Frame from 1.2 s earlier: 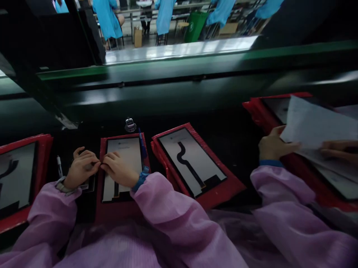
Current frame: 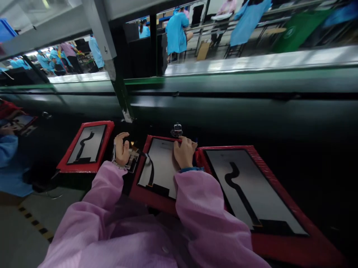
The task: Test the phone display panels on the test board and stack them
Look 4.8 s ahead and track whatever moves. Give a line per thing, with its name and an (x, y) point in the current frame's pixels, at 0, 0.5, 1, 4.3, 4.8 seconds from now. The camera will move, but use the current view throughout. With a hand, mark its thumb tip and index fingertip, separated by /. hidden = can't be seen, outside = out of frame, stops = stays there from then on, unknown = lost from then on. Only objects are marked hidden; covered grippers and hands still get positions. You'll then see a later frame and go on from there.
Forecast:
display panel with ribbon cable: (159, 168) (164, 168) (165, 168) hidden (144, 134)
left hand: (126, 142)/(128, 136) (126, 153)/(127, 152) (133, 168)/(138, 163) unknown
right hand: (177, 142)/(177, 138) (177, 144)/(179, 140) (177, 144)/(179, 140) (107, 184)/(112, 162) (151, 146)/(159, 137)

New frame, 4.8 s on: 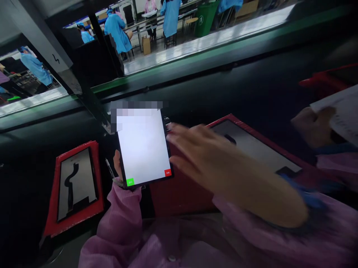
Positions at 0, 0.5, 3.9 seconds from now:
left hand: (117, 149)/(133, 144) (120, 150)/(138, 147) (137, 167)/(136, 152)
right hand: (168, 159)/(166, 144) (144, 162)/(139, 125) (189, 167)/(201, 170)

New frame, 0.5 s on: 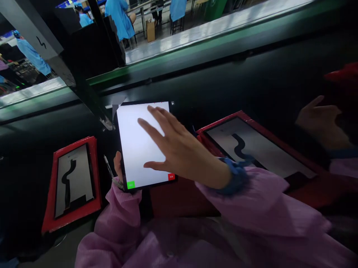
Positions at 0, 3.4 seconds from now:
left hand: (117, 150)/(136, 146) (134, 168)/(134, 151)
right hand: (142, 164)/(137, 124) (192, 172)/(205, 175)

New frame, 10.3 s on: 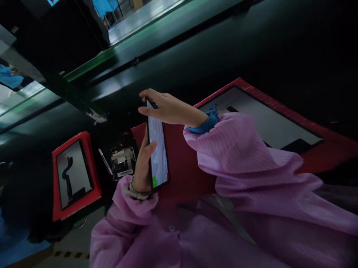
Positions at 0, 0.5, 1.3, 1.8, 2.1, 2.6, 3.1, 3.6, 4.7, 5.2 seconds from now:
display panel with ribbon cable: (157, 143) (162, 146) (163, 142) (182, 144) (180, 136) (170, 145) (168, 149) stops
test board's orange flex cable: hidden (124, 143) (124, 143) (124, 143) (124, 143) (124, 143) (127, 150) (135, 154) (133, 151) (119, 133)
right hand: (137, 108)/(136, 97) (147, 109)/(144, 99) (149, 110)/(146, 100) (173, 106)/(171, 97) (176, 101)/(168, 92) (169, 113)/(164, 112) (141, 141)/(147, 143) (143, 156)/(145, 160) (139, 151)/(145, 157) (148, 119)/(145, 118)

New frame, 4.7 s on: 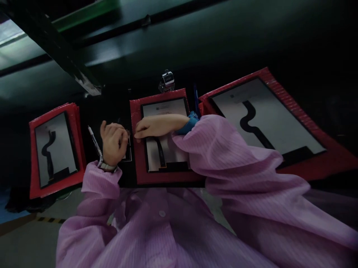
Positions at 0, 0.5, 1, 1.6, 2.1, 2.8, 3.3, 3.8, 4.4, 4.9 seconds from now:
display panel with ribbon cable: (166, 138) (166, 138) (166, 131) (162, 145) (49, 146) (59, 146) stops
red bubble-wrap sleeve: (166, 141) (166, 141) (167, 134) (153, 144) (47, 154) (57, 153) stops
display panel on red sleeve: (264, 123) (264, 123) (264, 123) (264, 123) (264, 123) (264, 123) (264, 123) (256, 120) (231, 148) (171, 156)
test board's orange flex cable: (126, 134) (113, 112) stops
left hand: (124, 133)/(126, 134) (146, 164)/(140, 150) (160, 166)/(138, 142) (142, 168)/(137, 162) (40, 157)/(32, 160) (120, 163)/(123, 156) (170, 166)/(166, 171) (177, 168)/(173, 172) (242, 180)/(222, 146) (158, 180)/(157, 165)
right hand: (134, 135)/(139, 142) (150, 100)/(145, 97) (155, 88)/(140, 87) (146, 94)/(137, 89) (121, 114)/(124, 108) (133, 123)/(130, 117) (180, 154)/(174, 147) (262, 172)/(259, 170) (221, 196)/(218, 192) unknown

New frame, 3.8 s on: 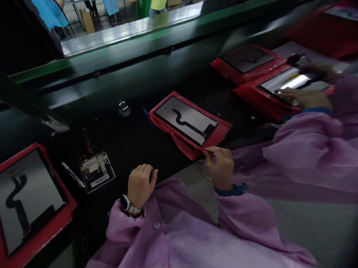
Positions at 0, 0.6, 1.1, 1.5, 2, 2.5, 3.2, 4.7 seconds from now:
display panel on red sleeve: (186, 121) (178, 140) (148, 162) (139, 153) (136, 150) stops
test board's orange flex cable: (87, 141) (87, 141) (87, 141) (87, 141) (87, 141) (84, 144) (83, 136) (110, 157)
left hand: (156, 170)/(155, 176) (190, 155)/(175, 142) (144, 184)/(141, 177) (135, 187)/(125, 172) (127, 182)/(128, 173) (91, 151)/(84, 139) (86, 140)/(93, 143) (114, 153)/(114, 159)
right hand: (204, 151)/(203, 150) (190, 176)/(186, 173) unknown

